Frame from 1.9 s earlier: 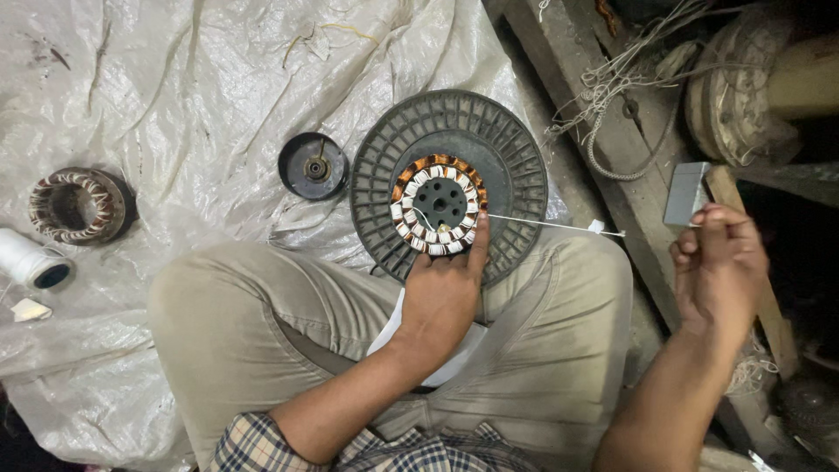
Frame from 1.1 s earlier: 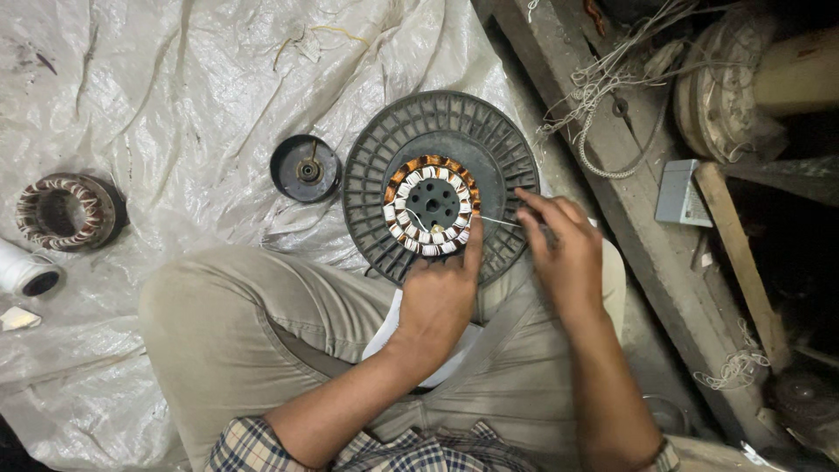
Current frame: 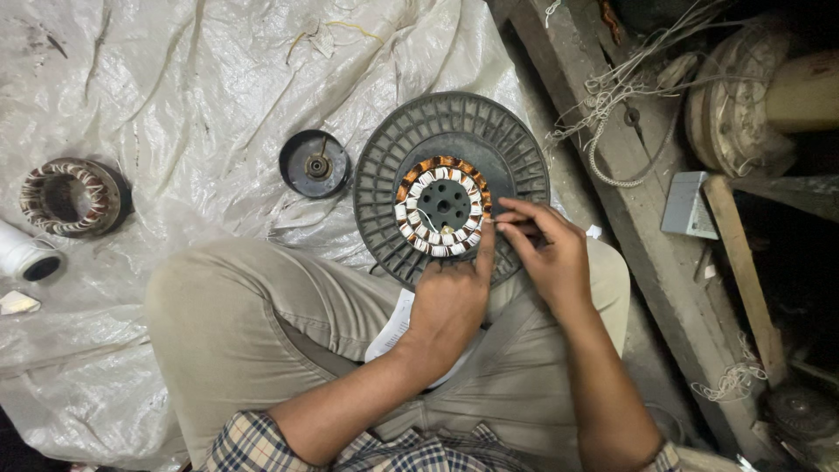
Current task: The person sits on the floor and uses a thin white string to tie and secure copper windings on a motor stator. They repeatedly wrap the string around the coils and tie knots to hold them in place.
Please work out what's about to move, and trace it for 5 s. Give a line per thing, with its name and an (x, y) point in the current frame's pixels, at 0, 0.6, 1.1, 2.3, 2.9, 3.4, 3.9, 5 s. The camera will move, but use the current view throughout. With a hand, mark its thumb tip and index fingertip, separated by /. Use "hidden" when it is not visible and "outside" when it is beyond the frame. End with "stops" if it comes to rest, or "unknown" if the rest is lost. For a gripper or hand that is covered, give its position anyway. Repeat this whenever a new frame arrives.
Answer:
thin white tying string: (503, 222) (503, 232) (502, 242) (538, 232) (515, 210) (511, 212) (516, 205) (529, 188)
right hand: (503, 230)/(503, 200) (468, 224)/(467, 203) (556, 191)/(551, 190) (646, 229)/(644, 227) (528, 225)/(527, 211) (518, 227)/(512, 214) (515, 226)/(514, 216) (510, 212)/(516, 190)

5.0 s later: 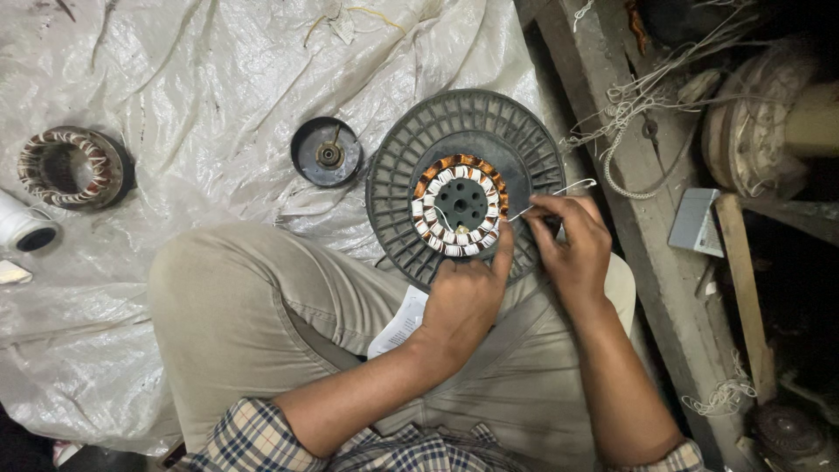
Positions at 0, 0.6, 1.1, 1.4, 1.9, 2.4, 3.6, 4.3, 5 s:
thin white tying string: (551, 195) (532, 183) (520, 209) (511, 228) (550, 238) (540, 234) (531, 222) (519, 225) (523, 212)
right hand: (529, 218)/(538, 196) (513, 231)/(513, 207) (487, 224)/(495, 219) (531, 185)/(532, 186) (709, 231)/(693, 243) (581, 238)/(589, 235) (540, 228)/(544, 216) (526, 227)/(534, 216) (510, 235)/(516, 226)

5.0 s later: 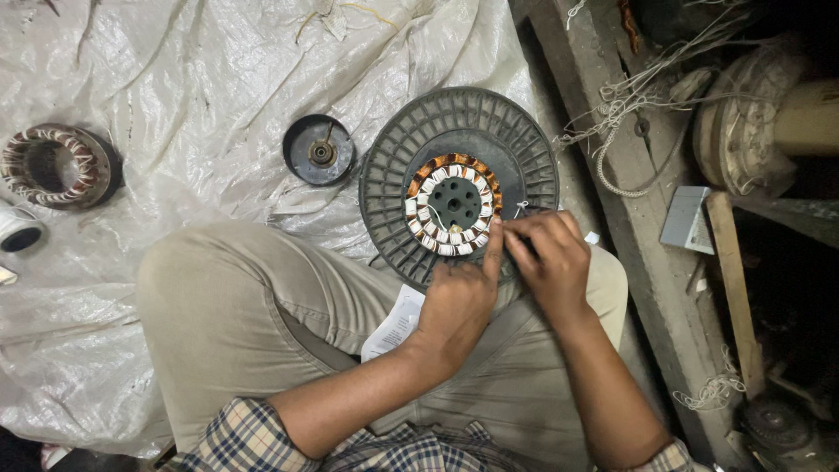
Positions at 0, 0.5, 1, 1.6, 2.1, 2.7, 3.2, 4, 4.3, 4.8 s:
thin white tying string: (519, 208) (514, 216) (527, 208) (530, 203) (529, 191) (509, 187) (517, 202) (532, 229) (533, 230) (527, 223)
right hand: (506, 231)/(512, 223) (506, 247)/(523, 221) (505, 237)/(512, 216) (516, 229)/(513, 213) (518, 214)/(516, 203) (503, 224)/(511, 200) (480, 224)/(481, 202) (684, 216)/(666, 228) (623, 224)/(627, 223) (588, 218)/(590, 215)

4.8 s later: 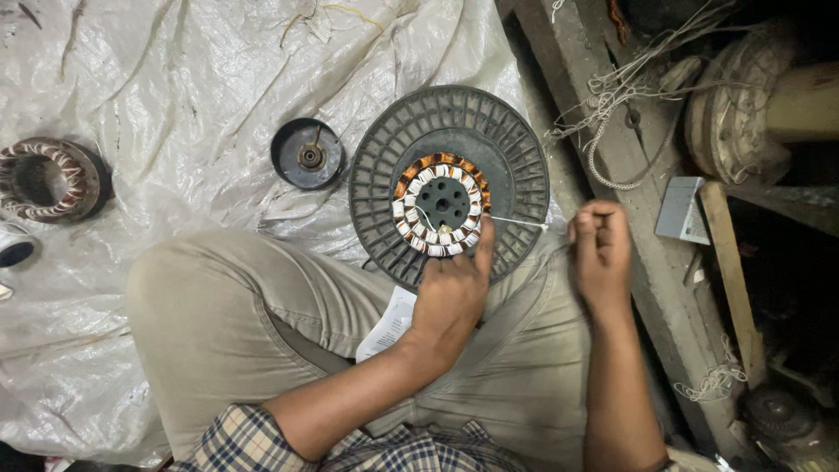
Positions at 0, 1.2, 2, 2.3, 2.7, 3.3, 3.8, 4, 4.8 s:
thin white tying string: (518, 222) (521, 216) (517, 212) (524, 217) (516, 237) (512, 211) (509, 201) (509, 198) (509, 210)
left hand: (465, 269)/(481, 217) (489, 258)/(483, 216) (463, 267)/(486, 218) (475, 265)/(488, 217) (488, 260)/(482, 213) (466, 271)/(491, 235) (476, 257)/(478, 242) (472, 245)/(482, 217) (481, 246)/(492, 219)
right hand: (578, 215)/(580, 212) (634, 199)/(630, 180) (653, 199)/(643, 200) (659, 216)/(648, 218) (633, 246)/(618, 246) (572, 185)/(565, 185) (574, 176)/(568, 176) (572, 182)/(569, 181) (569, 193)/(566, 194)

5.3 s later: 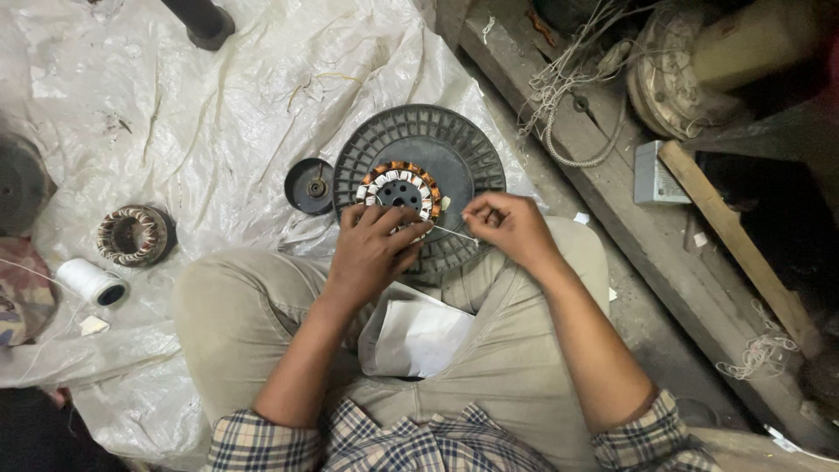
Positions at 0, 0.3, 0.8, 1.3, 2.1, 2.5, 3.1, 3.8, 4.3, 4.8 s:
thin white tying string: (455, 232) (452, 232) (459, 223) (442, 224) (451, 227) (450, 209) stops
left hand: (418, 246)/(429, 226) (420, 245)/(425, 220) (424, 243)/(425, 230) (423, 239)/(419, 217) (422, 239)/(419, 219) (422, 239)/(420, 226) (424, 242)/(416, 229) (424, 240)/(419, 229) (424, 242)/(418, 227) (419, 229)/(411, 222)
right hand: (467, 223)/(464, 218) (461, 222)/(460, 217) (486, 195)/(484, 194) (464, 228)/(463, 220) (507, 227)/(516, 224) (458, 244)/(463, 233) (449, 235)/(456, 228) (452, 223)/(458, 219) (447, 227)/(450, 217) (448, 223)/(457, 222)

